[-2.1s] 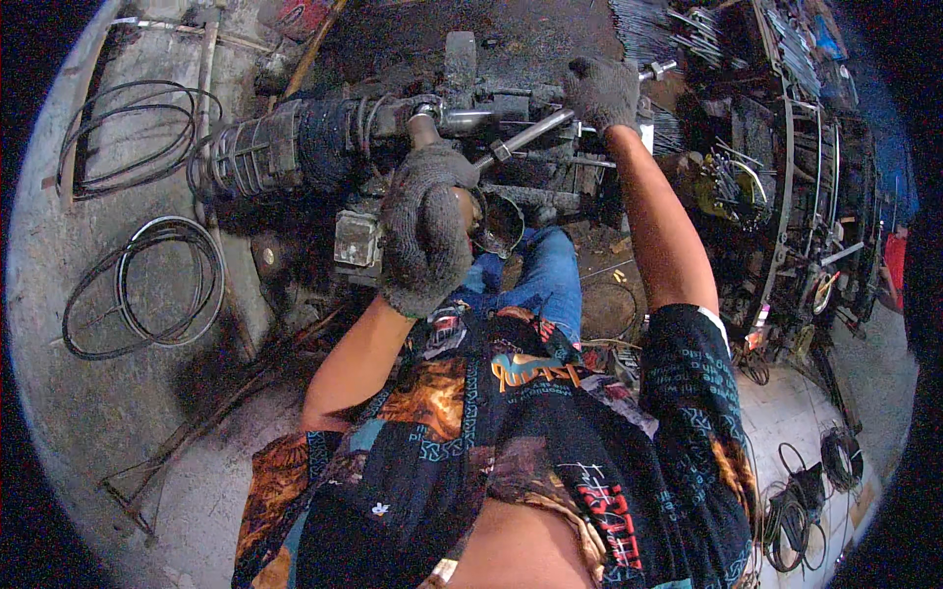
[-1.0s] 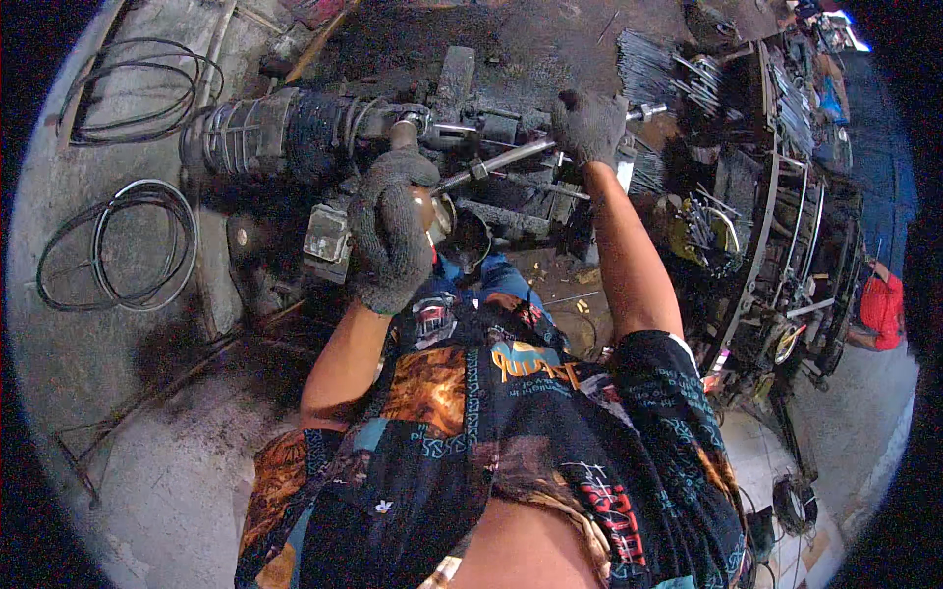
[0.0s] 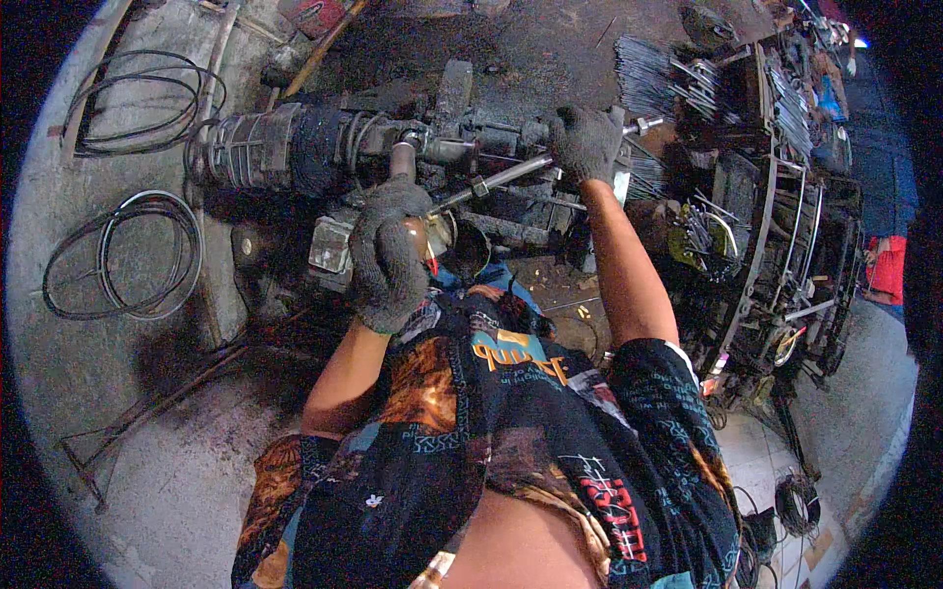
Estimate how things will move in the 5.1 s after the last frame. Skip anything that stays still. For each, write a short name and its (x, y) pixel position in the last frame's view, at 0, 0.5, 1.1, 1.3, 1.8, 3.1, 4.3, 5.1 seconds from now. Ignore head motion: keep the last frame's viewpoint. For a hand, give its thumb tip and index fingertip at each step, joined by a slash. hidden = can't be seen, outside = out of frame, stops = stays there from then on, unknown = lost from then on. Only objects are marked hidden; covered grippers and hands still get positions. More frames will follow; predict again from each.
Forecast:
metal lever with brown knob: (404, 168) (407, 168) (407, 164) (407, 164) (404, 163) (399, 160) (388, 162) (321, 122)
left hand: (404, 217)/(418, 201) (415, 215)/(427, 200) (421, 207)/(430, 194) (420, 207)/(428, 194) (415, 204)/(423, 193) (409, 196)/(418, 187) (412, 188)/(397, 185) (251, 75)/(276, 95)
right hand: (553, 116)/(562, 117) (559, 120)/(569, 119) (561, 118)/(570, 114) (562, 119)/(571, 116) (563, 117)/(571, 111) (565, 118)/(574, 120) (567, 119)/(581, 117) (564, 123)/(582, 124)

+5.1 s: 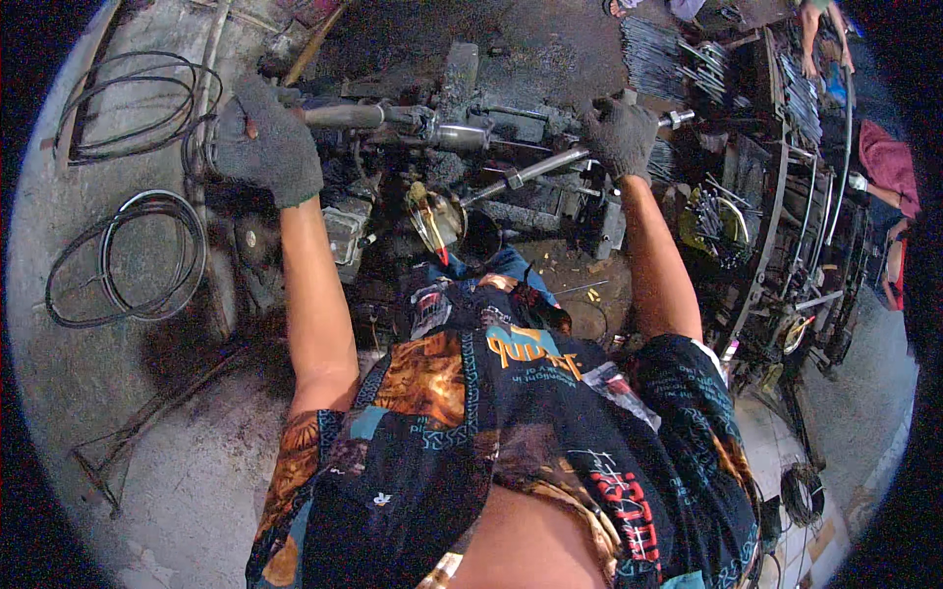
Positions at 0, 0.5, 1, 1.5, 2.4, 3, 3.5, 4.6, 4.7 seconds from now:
metal lever with brown knob: (327, 116) (323, 127) (348, 60) (429, 65) (444, 72) stops
long steel handle bar with nuts: (576, 152) (605, 167) (595, 163) (590, 152) (601, 156) (602, 152) (606, 151) (620, 157) (612, 131)
white switch lever: (367, 241) (367, 241) (367, 241) hidden hidden (364, 238) (367, 271) stops
left hand: (248, 71)/(277, 89) (275, 111)/(276, 112) outside (450, 19)/(448, 39) (398, 245)/(386, 237) (399, 265)/(389, 259) (383, 222)/(376, 216) (371, 219)/(366, 208) (367, 208)/(363, 197)
right hand: (581, 110)/(598, 110) (611, 123)/(629, 133) (605, 117)/(622, 124) (607, 109)/(617, 107) (613, 114)/(626, 110) (614, 123)/(629, 127) (534, 177)/(531, 193) (526, 158)/(520, 136) (575, 198)/(570, 168)

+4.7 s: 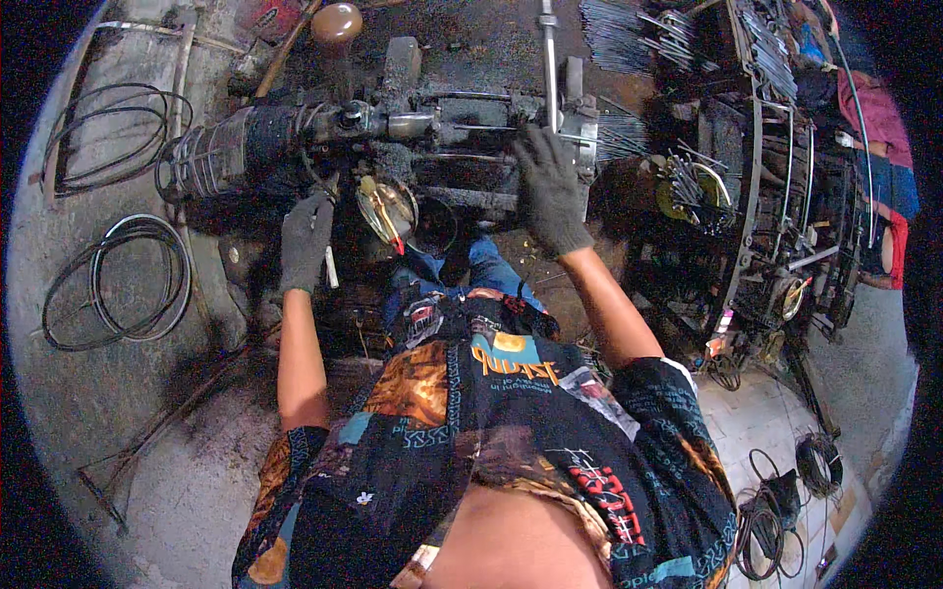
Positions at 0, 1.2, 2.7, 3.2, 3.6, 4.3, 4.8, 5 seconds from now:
metal lever with brown knob: (339, 50) (333, 56) (325, 47) (334, 45) (334, 43) (328, 38) (367, 26) (389, 24)
long steel handle bar with nuts: (553, 96) (532, 117) (532, 117) (532, 117) (532, 117) (526, 121) (552, 118) (574, 118)
left hand: (328, 208)/(325, 199) (308, 49)/(289, 19) (290, 48)/(272, 18) (315, 44)/(301, 15) (316, 44)/(300, 16) (331, 43)/(325, 16) (377, 21)/outside (397, 24)/outside
right hand: (529, 172)/(520, 142) (532, 138)/(534, 136) (554, 136)/(547, 116) (556, 139)/(555, 130) (565, 144)/(565, 137) (606, 113)/(602, 73) (496, 190)/(506, 147) (489, 120)/(495, 79)

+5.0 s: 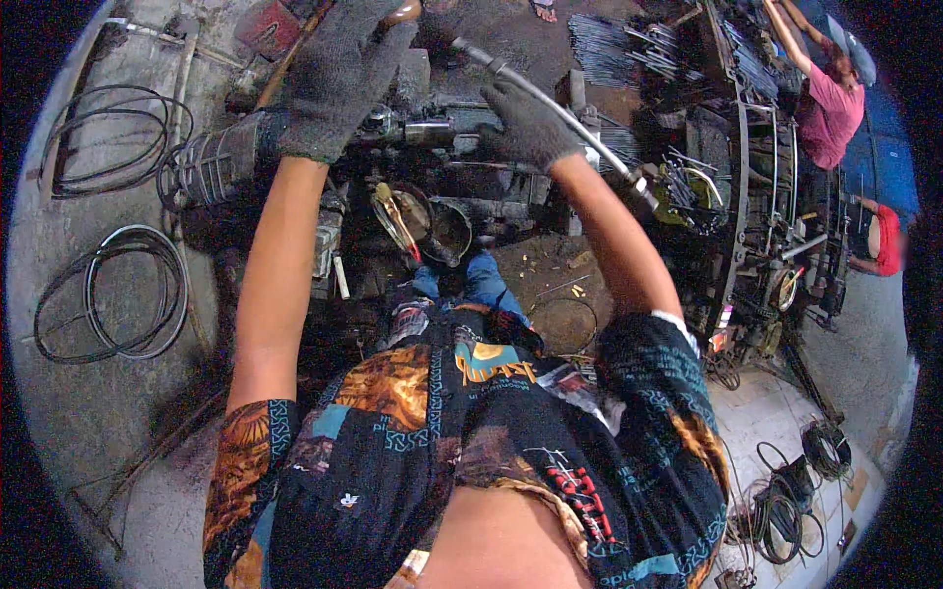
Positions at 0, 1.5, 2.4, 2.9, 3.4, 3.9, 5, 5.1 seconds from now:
metal lever with brown knob: (398, 22) (376, 60) hidden hidden hidden hidden hidden hidden
long steel handle bar with nuts: (567, 118) (550, 134) stops
small brush with red-tipped handle: (399, 224) (399, 224) (391, 218) (478, 171) (468, 170) (474, 166) (480, 157) (481, 151)
left hand: (400, 26)/outside (403, 18)/outside (405, 1)/outside (407, 6)/outside (403, 7)/outside (403, 5)/outside (407, 2)/outside (413, 3)/outside
right hand: (482, 127)/(486, 87) (523, 179)/(501, 183) (395, 247)/(409, 227) (475, 200)/(480, 193) (464, 196)/(475, 185) (465, 189)/(476, 184) (461, 191)/(483, 165) (467, 181)/(488, 153)

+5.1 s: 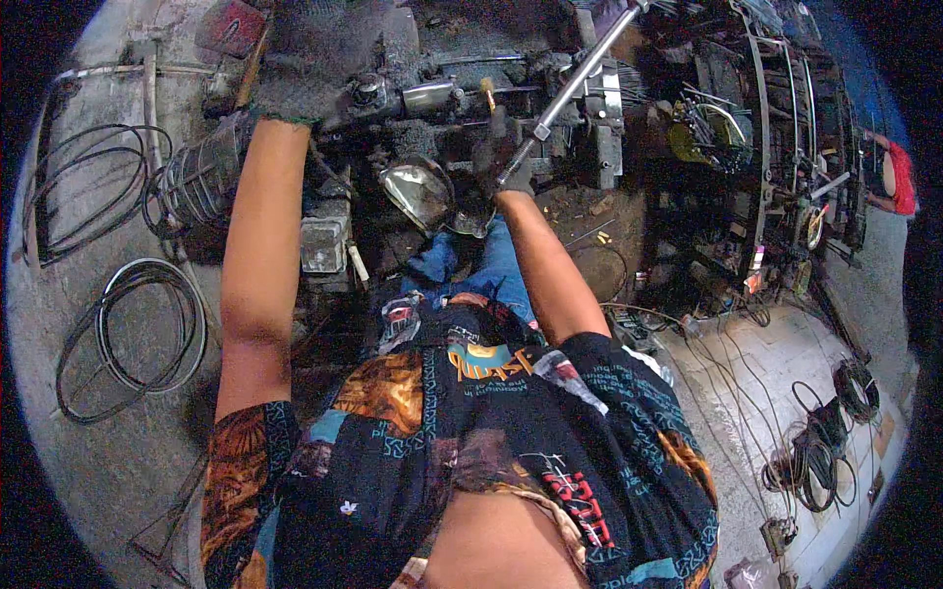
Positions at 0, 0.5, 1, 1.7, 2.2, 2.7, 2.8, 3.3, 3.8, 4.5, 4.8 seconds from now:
small brush with red-tipped handle: (492, 106) (492, 105) (494, 113) (499, 125) (506, 99) (501, 112) (495, 106) (503, 126) (477, 135) (497, 96) (504, 99)
right hand: (478, 139)/(495, 107) (482, 137)/(497, 108) (491, 142)/(497, 122) (490, 155)/(503, 133) (490, 132)/(504, 101) (498, 148)/(506, 122) (493, 142)/(502, 115) (490, 154)/(498, 131) (476, 155)/(482, 136) (490, 126)/(501, 113) (493, 123)/(505, 107)

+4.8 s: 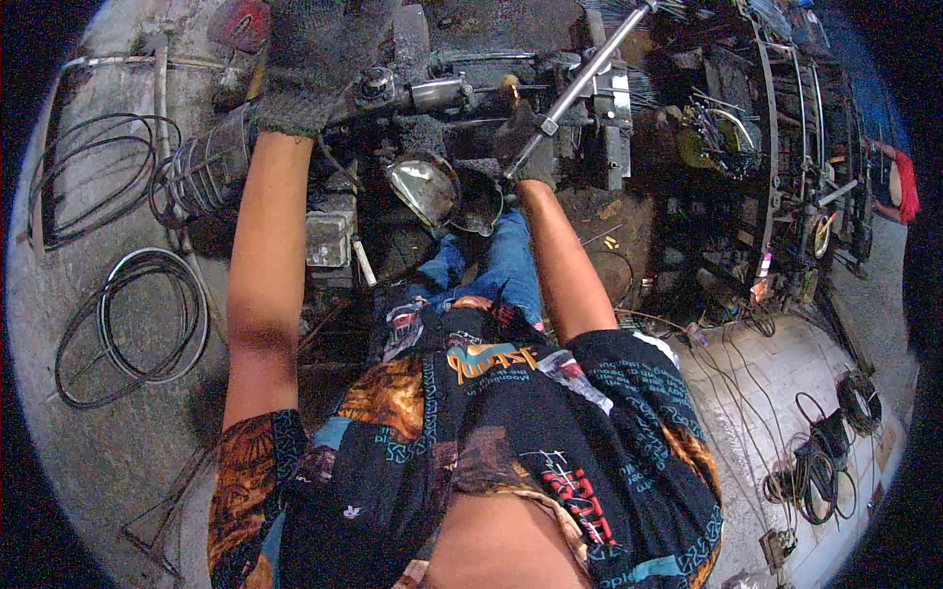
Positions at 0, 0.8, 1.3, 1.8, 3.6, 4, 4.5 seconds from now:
small brush with red-tipped handle: (516, 99) (515, 115) (520, 106) (439, 172) (429, 215) stops
left hand: outside outside outside outside (410, 258)/(405, 249) (403, 291)/(399, 277) (397, 281)/(389, 268)
right hand: (505, 121)/(517, 106) (505, 152)/(517, 126) (509, 143)/(525, 114) (455, 208)/(454, 179) (586, 100)/(590, 90) (569, 81)/(574, 90) (561, 91)/(567, 91)

